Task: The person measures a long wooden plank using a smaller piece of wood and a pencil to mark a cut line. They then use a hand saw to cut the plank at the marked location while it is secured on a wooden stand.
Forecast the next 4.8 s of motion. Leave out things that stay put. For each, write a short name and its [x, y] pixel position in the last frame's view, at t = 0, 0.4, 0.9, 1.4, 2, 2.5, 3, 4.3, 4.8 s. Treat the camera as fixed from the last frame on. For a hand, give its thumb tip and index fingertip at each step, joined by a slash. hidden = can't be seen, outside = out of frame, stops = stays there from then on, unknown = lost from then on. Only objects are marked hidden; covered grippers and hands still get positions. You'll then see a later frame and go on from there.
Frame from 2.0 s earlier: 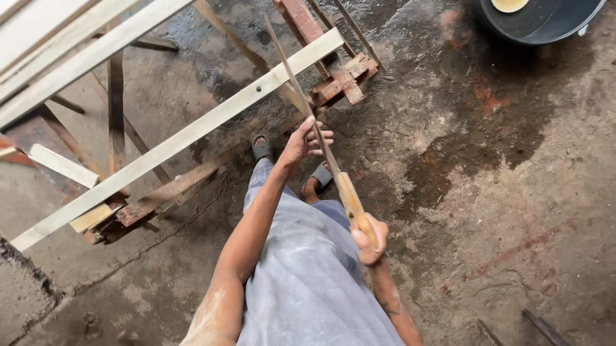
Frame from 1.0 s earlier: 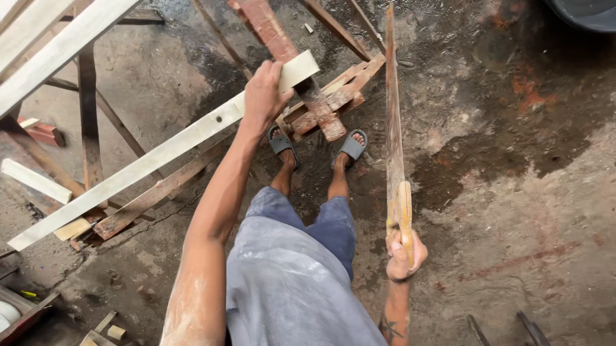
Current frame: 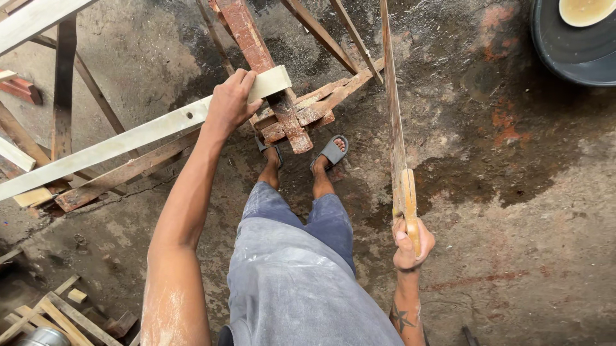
hand saw with orange wooden handle: [397, 125] [389, 124] [389, 122] [387, 126] [360, 112] [135, 140] [24, 165] [31, 23] [136, 20]
short pale wood piece: [255, 88] [256, 86] [255, 83] [256, 83] [266, 75] [268, 66] stops
left hand: [261, 103]/[253, 76] [264, 101]/[254, 72] [262, 99]/[255, 68] [264, 96]/[258, 66] [284, 95]/[266, 50] [200, 145]/[205, 130] [63, 157]/[72, 152] [65, 166]/[81, 174] unknown
right hand: [403, 232]/[401, 233] [400, 228]/[398, 229] [403, 225]/[401, 227] [403, 225]/[401, 228] [399, 228]/[401, 225] [266, 235]/[285, 218] [134, 181]/[136, 170] [184, 147]/[191, 154] [241, 185]/[251, 192]

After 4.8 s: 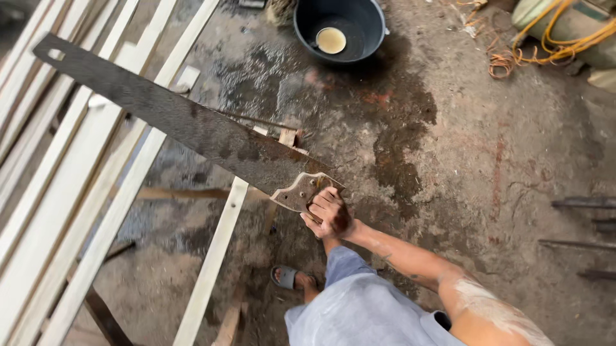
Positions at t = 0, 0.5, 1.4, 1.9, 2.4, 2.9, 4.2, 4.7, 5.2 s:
hand saw with orange wooden handle: [197, 130] [262, 116] [145, 254] [129, 256] [151, 260] stops
short pale wood piece: [249, 160] [249, 160] [249, 160] [249, 160] [249, 160] [249, 160] [263, 160] [257, 166] [254, 169]
tan pencil with silver ends: hidden hidden outside [217, 292] [292, 194] [307, 179] [301, 128] [284, 142] [279, 145]
right hand: [303, 216]/[312, 213] [302, 208]/[315, 210] [208, 289]/[210, 281] [228, 275]/[225, 269] [286, 197]/[289, 198] [297, 176]/[296, 171] [278, 130]/[274, 128] [274, 144]/[273, 141] [269, 149]/[268, 143]

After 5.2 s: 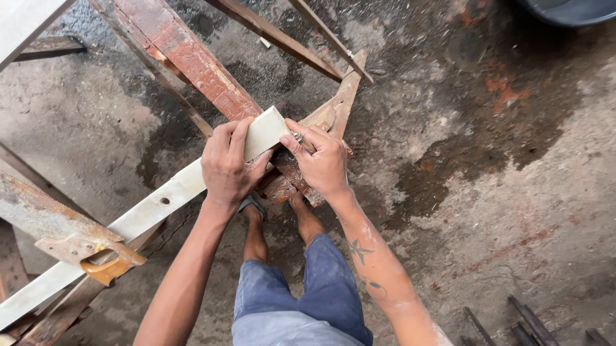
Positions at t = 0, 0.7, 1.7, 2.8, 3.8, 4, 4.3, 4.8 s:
short pale wood piece: [236, 154] [232, 153] [273, 118] [280, 107] [300, 100] [293, 98] [286, 98] [295, 99]
tan pencil with silver ends: [301, 140] [302, 143] [349, 104] [358, 90] [207, 153] [200, 151] [162, 144] [197, 158]
left hand: [269, 152]/[249, 117] [273, 147]/[246, 118] [289, 103]/[275, 95] [293, 91]/[280, 86] [302, 92]/[296, 72] [300, 91]/[293, 61] [292, 85]/[282, 64] [298, 92]/[293, 66]
right hand: [281, 139]/[289, 119] [283, 138]/[286, 120] [322, 101]/[322, 88] [333, 92]/[332, 82] [208, 165]/[210, 156] [207, 167]/[206, 156] [168, 157]/[171, 152] [201, 172]/[200, 161]

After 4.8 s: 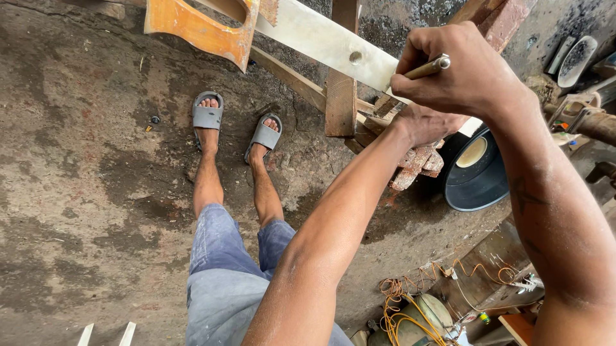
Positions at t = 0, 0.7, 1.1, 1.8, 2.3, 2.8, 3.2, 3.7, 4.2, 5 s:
short pale wood piece: [436, 106] [431, 106] [432, 99] [431, 98] [432, 108] [431, 99] [430, 103] [256, 197] outside outside
tan pencil with silver ends: [422, 70] [412, 65] [465, 4] [453, 13] [417, 75] [495, 148] [557, 207] [412, 180] outside outside
left hand: [456, 109]/[472, 93] [452, 109]/[478, 95] [463, 101]/[459, 91] [458, 106]/[466, 95] [452, 107]/[464, 92] [463, 105]/[460, 94] [463, 115]/[471, 102] [297, 191]/[278, 167] outside outside
right hand: [400, 79]/[410, 71] [391, 83]/[397, 74] [443, 25]/[447, 22] [428, 41]/[428, 32] [398, 84]/[400, 75] unknown

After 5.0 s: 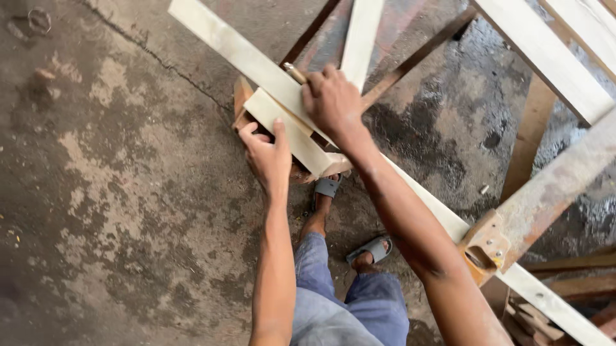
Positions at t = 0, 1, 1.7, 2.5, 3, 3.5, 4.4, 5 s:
hand saw with orange wooden handle: [563, 173] [568, 170] [545, 299] [517, 203] [503, 168] [496, 170] [490, 183] [495, 185]
long pale plank with a knot: [404, 187] [386, 185] [421, 199] [397, 186] stops
short pale wood piece: [288, 132] [275, 123] [275, 123] [303, 25] outside outside hidden hidden
short white wood offcut: [362, 38] [362, 38] [362, 38] [362, 38] [362, 38] outside [408, 2] [418, 14]
tan pencil with silver ends: [303, 80] hidden [293, 67] [293, 67] [293, 67] [293, 67] [293, 67] [305, 77]
left hand: [279, 122]/[256, 126] [419, 182]/[409, 179] [466, 199]/[441, 200] [328, 58]/[287, 49] outside outside unknown
right hand: [303, 85]/[310, 78] [418, 253]/[432, 250] outside [436, 335]/[446, 334] [432, 316]/[448, 325] [441, 316]/[453, 321] [447, 317]/[454, 320] [445, 329]/[452, 326]

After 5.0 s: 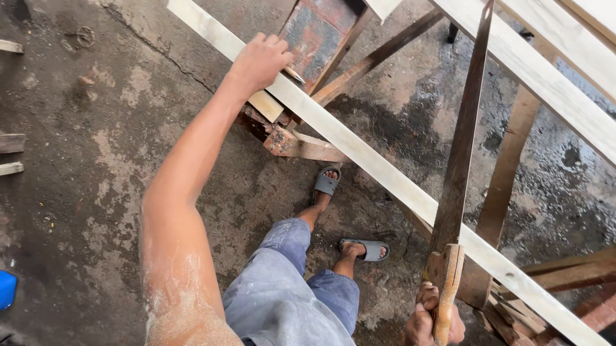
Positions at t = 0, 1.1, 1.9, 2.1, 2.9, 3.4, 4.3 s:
hand saw with orange wooden handle: [459, 163] [460, 170] [521, 289] outside outside outside outside
long pale plank with a knot: [375, 166] [375, 166] [401, 185] [417, 198] [440, 231] [476, 257] [475, 263]
right hand: [418, 307]/[424, 304] [425, 309]/[429, 314] outside outside outside outside outside

